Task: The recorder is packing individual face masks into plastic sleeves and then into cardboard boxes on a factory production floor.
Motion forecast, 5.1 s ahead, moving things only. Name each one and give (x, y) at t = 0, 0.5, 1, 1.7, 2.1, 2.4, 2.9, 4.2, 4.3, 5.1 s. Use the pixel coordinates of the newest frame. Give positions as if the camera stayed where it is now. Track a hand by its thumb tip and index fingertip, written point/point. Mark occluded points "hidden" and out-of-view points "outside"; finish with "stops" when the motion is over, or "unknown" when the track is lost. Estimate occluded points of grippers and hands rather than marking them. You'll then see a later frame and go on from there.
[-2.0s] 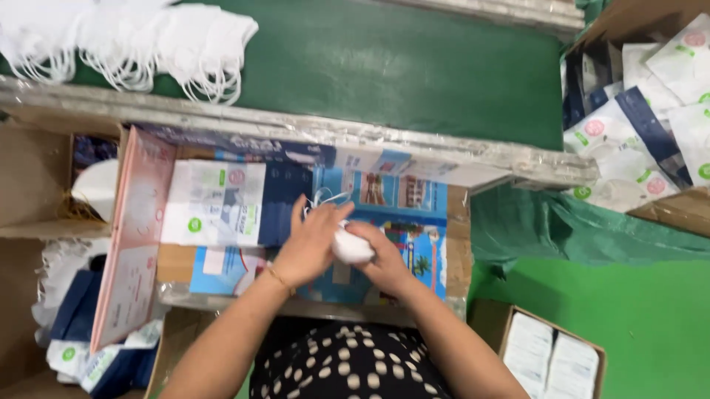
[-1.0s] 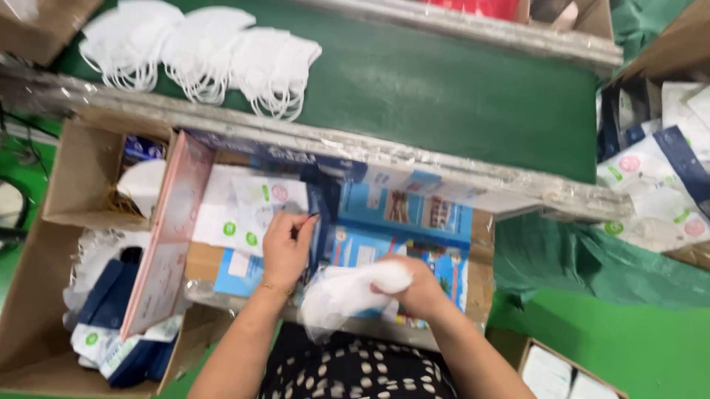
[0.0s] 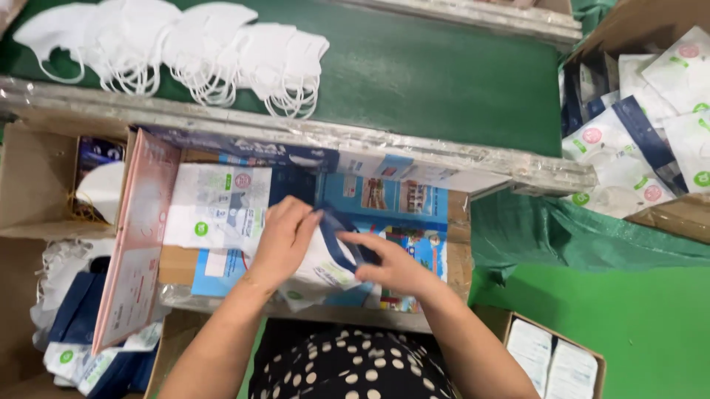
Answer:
stack of white masks: (283, 64) (283, 64) (294, 61) (364, 245) (362, 246) (381, 245) (373, 223) hidden hidden hidden
white and navy plastic sleeve: (322, 260) (330, 270) outside stops
white and navy plastic sleeve: (238, 207) (238, 207) (238, 207) (238, 207) (238, 207) (238, 207) (245, 196) (346, 266) (345, 277) (351, 255)
left hand: (324, 231)/(324, 226) (342, 247)/(334, 241) (293, 77)/(288, 58) (347, 260)/(359, 213) (353, 261)/(368, 214) (305, 219)/(307, 192) (296, 192)/(286, 198) (349, 244)/(347, 237) (353, 247)/(351, 238) (356, 233)/(354, 230)
right hand: (350, 273)/(346, 251) (360, 256)/(361, 254) (464, 226)/(460, 211) (359, 260)/(364, 231) (351, 256)/(350, 229) (396, 257)/(385, 239) (397, 227)/(390, 215) (364, 267)/(362, 248) (363, 264)/(367, 231) (377, 247)/(378, 239)

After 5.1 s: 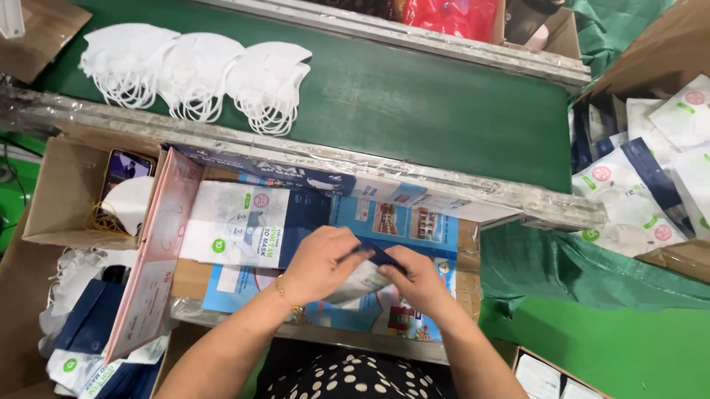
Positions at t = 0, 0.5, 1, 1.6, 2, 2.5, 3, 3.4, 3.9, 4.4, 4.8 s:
stack of white masks: (266, 81) (303, 78) (391, 239) (376, 290) (376, 302) (412, 253) (358, 276) (380, 269) hidden hidden hidden
white and navy plastic sleeve: (361, 275) (654, 217) stops
white and navy plastic sleeve: (253, 226) (253, 226) (253, 226) (253, 226) (253, 226) (264, 236) (302, 259) (351, 284) (354, 329) (357, 319) (705, 135)
left hand: (364, 253)/(361, 250) (308, 106)/(300, 79) (366, 268)/(346, 203) (356, 313)/(375, 255) (353, 322)/(373, 270) (301, 233)/(295, 221) (346, 274)/(341, 263) (357, 268)/(348, 243) (362, 293)/(362, 274) (358, 278)/(352, 273) (277, 127)/(250, 73)
right hand: (383, 267)/(383, 260) (473, 236)/(466, 222) (397, 260)/(407, 231) (368, 296)/(374, 264) (367, 310)/(363, 288) (410, 269)/(405, 252) (362, 272)/(367, 255) (371, 289)/(367, 283) (372, 304)/(370, 303) (378, 286)/(379, 282) (507, 245)/(498, 231)

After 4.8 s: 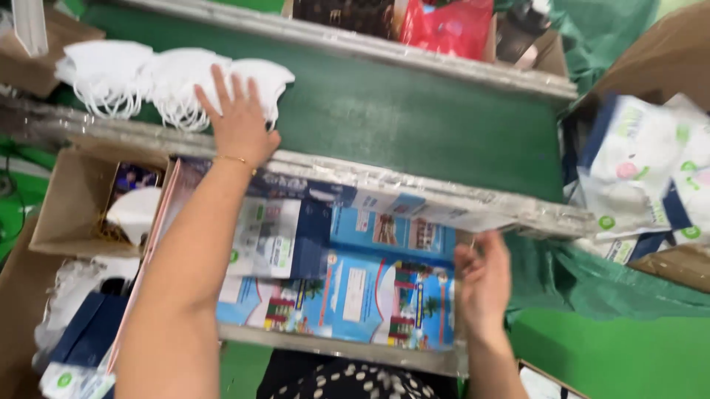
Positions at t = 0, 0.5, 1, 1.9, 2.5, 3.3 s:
stack of white masks: (260, 89) (385, 195) (374, 271) (367, 284) (390, 243) (300, 295)
white and navy plastic sleeve: (264, 237) (264, 237) (264, 237) (264, 237) (246, 223) (234, 262)
left hand: (277, 133)/(253, 82) (349, 217)/(358, 198) (347, 278)/(360, 245) (349, 286)/(366, 249) (286, 223)/(281, 217) (310, 255)/(302, 254)
right hand: (496, 247)/(488, 235) (425, 252)/(430, 209) (364, 289)/(391, 241) (358, 287)/(355, 263) (386, 253)/(386, 246) (320, 278)/(322, 267)

